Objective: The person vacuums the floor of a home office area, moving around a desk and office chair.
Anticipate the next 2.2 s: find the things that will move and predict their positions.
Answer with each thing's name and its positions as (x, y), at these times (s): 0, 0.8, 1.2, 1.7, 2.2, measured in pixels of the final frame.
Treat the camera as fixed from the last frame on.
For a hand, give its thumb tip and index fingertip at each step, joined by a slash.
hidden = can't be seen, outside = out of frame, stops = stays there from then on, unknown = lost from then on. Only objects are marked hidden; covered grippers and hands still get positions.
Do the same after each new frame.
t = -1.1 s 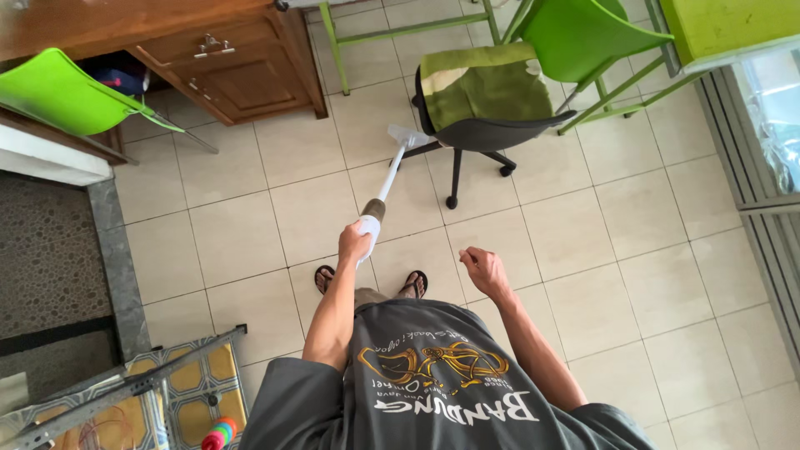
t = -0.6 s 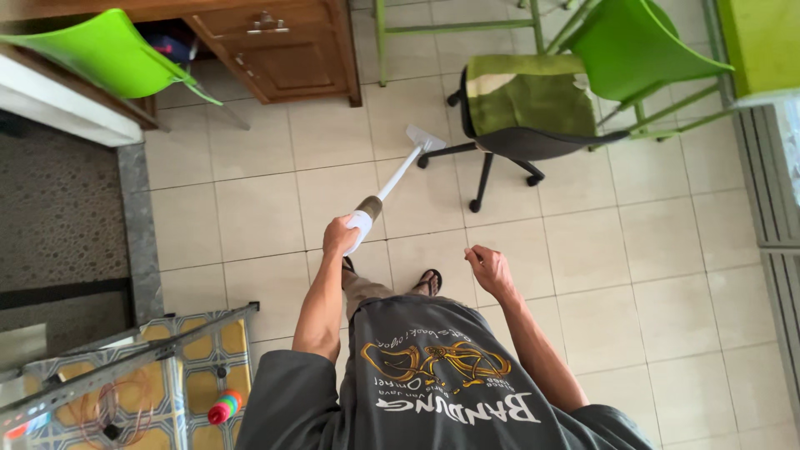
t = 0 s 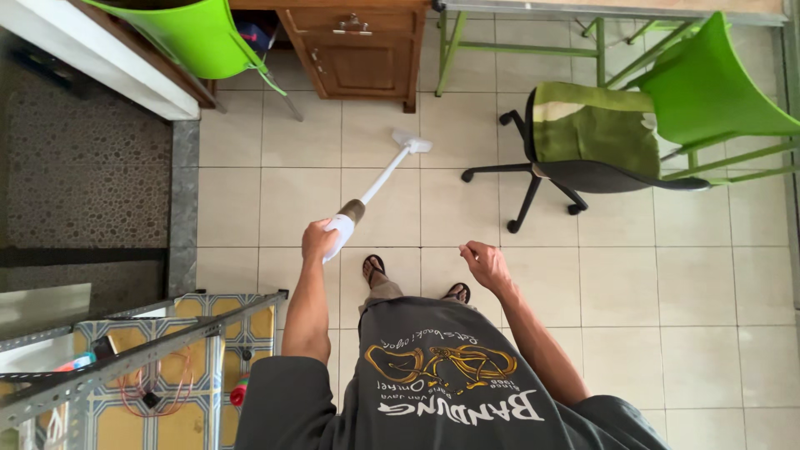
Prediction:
white stick vacuum cleaner: (361, 204) (310, 210) (309, 234) (324, 261) (320, 250)
left hand: (337, 229)/(331, 216) (300, 247)/(291, 238) (313, 264)/(302, 261) (344, 284)/(333, 289) (343, 263)/(334, 267)
right hand: (462, 247)/(465, 253) (443, 226)/(449, 233) (464, 209)/(469, 213) (475, 194)/(479, 196) (462, 187)/(468, 188)

